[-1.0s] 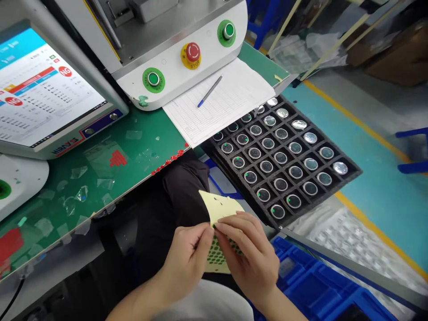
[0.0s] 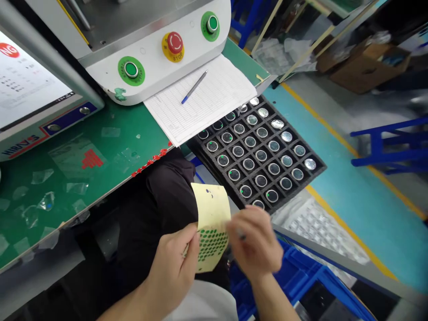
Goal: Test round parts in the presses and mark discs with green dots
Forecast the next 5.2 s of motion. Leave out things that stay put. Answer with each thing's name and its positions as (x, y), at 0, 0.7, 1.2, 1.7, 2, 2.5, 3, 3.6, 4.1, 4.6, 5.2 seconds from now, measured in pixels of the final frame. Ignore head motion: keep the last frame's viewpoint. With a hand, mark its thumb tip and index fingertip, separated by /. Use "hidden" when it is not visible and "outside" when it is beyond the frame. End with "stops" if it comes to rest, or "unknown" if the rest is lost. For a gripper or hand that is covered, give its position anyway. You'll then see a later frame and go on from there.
yellow sheet of green dot stickers: (211, 227) (207, 222) (201, 227) (199, 218) (189, 232) (184, 224) (187, 231) (190, 236) (189, 201) (191, 198) (164, 237)
left hand: (199, 231)/(195, 255) (198, 221)/(195, 243) (191, 225)/(188, 245) (184, 223)/(188, 239) (182, 228)/(184, 251) (182, 233)/(190, 247) (184, 243)/(188, 260) (182, 249)/(187, 270) (175, 230)/(180, 246) (182, 236)/(196, 233) (189, 259)/(197, 234)
right hand: (232, 210)/(232, 215) (260, 181)/(260, 184) (257, 180)/(261, 178) (241, 200)/(242, 197) (188, 226)/(180, 226) (192, 229)/(187, 233) (197, 244)/(189, 245) (199, 252)/(191, 254) (205, 263)/(196, 276) (196, 243)/(194, 248) (200, 244)/(194, 252)

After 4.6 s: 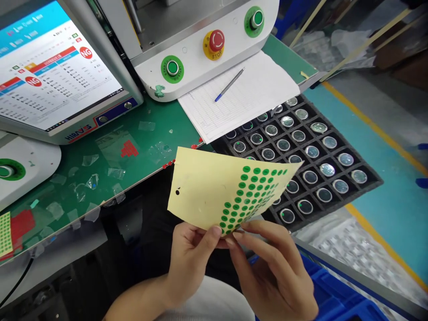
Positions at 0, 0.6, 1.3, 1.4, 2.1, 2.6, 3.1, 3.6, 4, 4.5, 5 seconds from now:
yellow sheet of green dot stickers: (229, 190) (199, 224) (194, 206) (197, 198) (224, 200) (211, 192) (211, 201) (223, 194) (211, 176) (213, 173) (212, 208)
left hand: (220, 224)/(234, 225) (223, 249)/(230, 227) (212, 231)/(222, 224) (210, 226)/(220, 222) (214, 204)/(216, 217) (210, 224)/(201, 237) (212, 225)/(206, 236) (211, 222)/(209, 232) (199, 195)/(196, 204) (204, 193)/(200, 201) (201, 211)/(193, 224)
right hand: (233, 234)/(233, 238) (238, 236)/(235, 241) (289, 187)/(287, 193) (293, 177)/(292, 184) unknown

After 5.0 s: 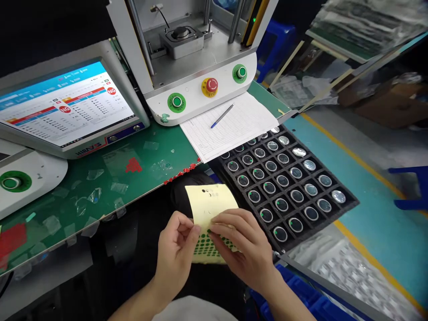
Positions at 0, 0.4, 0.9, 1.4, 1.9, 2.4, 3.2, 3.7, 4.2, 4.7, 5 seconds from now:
yellow sheet of green dot stickers: (211, 220) (215, 220) (216, 219) (216, 233) (226, 223) (218, 253) (214, 243) (213, 239) (222, 234) (227, 219) (217, 225)
left hand: (202, 223)/(195, 236) (207, 224)/(203, 238) (209, 220)/(205, 234) (201, 207)/(198, 212) (220, 209)/(208, 195) (206, 230)/(202, 241) (208, 239)/(202, 258) (209, 234)/(200, 255) (205, 228)/(195, 248) (214, 213)/(202, 232) (206, 216)/(198, 233)
right hand: (217, 230)/(213, 231) (220, 235)/(216, 237) (221, 231)/(217, 233) (268, 146)/(266, 152) (260, 143)/(261, 145) (246, 221)/(247, 224) (221, 258)/(216, 260) (220, 249)/(215, 251) (279, 161)/(276, 165) (269, 159)/(270, 161) (274, 154)/(274, 156)

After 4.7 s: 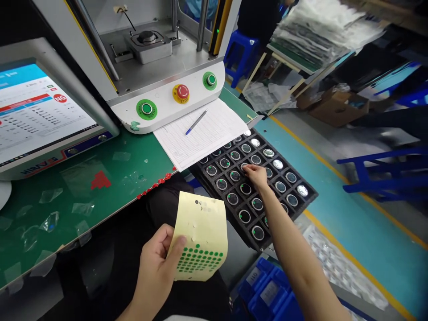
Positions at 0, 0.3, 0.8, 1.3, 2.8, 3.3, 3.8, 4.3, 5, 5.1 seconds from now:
yellow sheet of green dot stickers: (201, 236) (190, 246) (172, 261) (171, 256) (149, 320) (155, 313) (161, 275) (171, 262) (187, 271) (189, 275)
left hand: (186, 232)/(176, 255) (177, 238)/(171, 257) (163, 258)/(162, 271) (173, 266)/(167, 282) (181, 275)/(152, 292) (181, 271)/(150, 287) (172, 240)/(148, 251) (177, 234)/(168, 245) (194, 275)/(200, 257) (197, 293)/(202, 262)
right hand: (244, 163)/(244, 164) (246, 159)/(246, 161) (185, 265)/(179, 272) (188, 267)/(183, 281) (191, 297)/(182, 298) (192, 293)/(183, 294) (250, 173)/(251, 178) (254, 171)/(255, 173) (187, 269)/(179, 276) (193, 264)/(188, 273)

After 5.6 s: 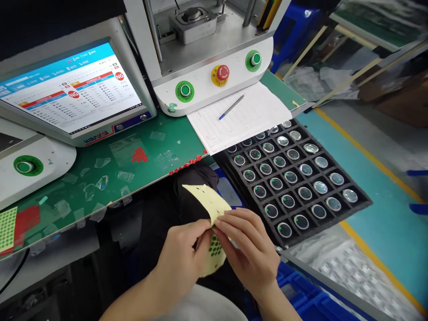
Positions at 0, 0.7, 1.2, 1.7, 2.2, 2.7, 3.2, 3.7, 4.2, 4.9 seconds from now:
yellow sheet of green dot stickers: (212, 225) (219, 219) (224, 218) (225, 230) (214, 234) (216, 229) (222, 204) (227, 210) (218, 230) (212, 233)
left hand: (209, 229)/(206, 250) (211, 230)/(209, 244) (220, 220)/(215, 232) (214, 216)/(213, 216) (207, 229)/(213, 240) (213, 233)/(219, 246) (207, 217)/(211, 220) (217, 211)/(216, 222) (213, 230)/(205, 243) (212, 243)/(213, 254)
right hand: (218, 227)/(214, 228) (280, 200)/(278, 204) (305, 183)/(303, 185) (309, 177)/(308, 179) (218, 224)/(214, 226) (227, 230)/(228, 234) (327, 190)/(322, 195) (321, 197)/(320, 199) (230, 235)/(227, 233) (227, 245)/(224, 251)

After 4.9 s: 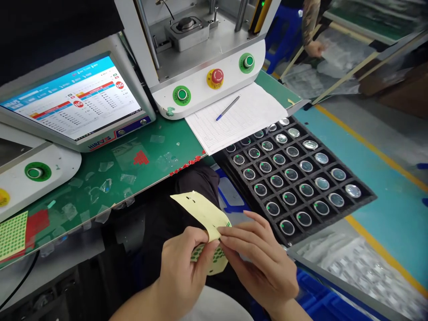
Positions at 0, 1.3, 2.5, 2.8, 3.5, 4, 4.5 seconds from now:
yellow sheet of green dot stickers: (209, 228) (234, 221) (210, 218) (213, 218) (221, 206) (232, 213) (214, 228)
left hand: (209, 237)/(210, 248) (227, 215)/(216, 227) (207, 230)/(200, 245) (209, 229)/(202, 245) (213, 206)/(203, 221) (219, 206)/(209, 221) (201, 217)/(195, 228)
right hand: (224, 239)/(221, 244) (337, 186)/(336, 188) (224, 232)/(218, 237) (225, 231)/(221, 237) (327, 168)/(327, 170) (325, 169)/(327, 171) (220, 228)/(214, 229)

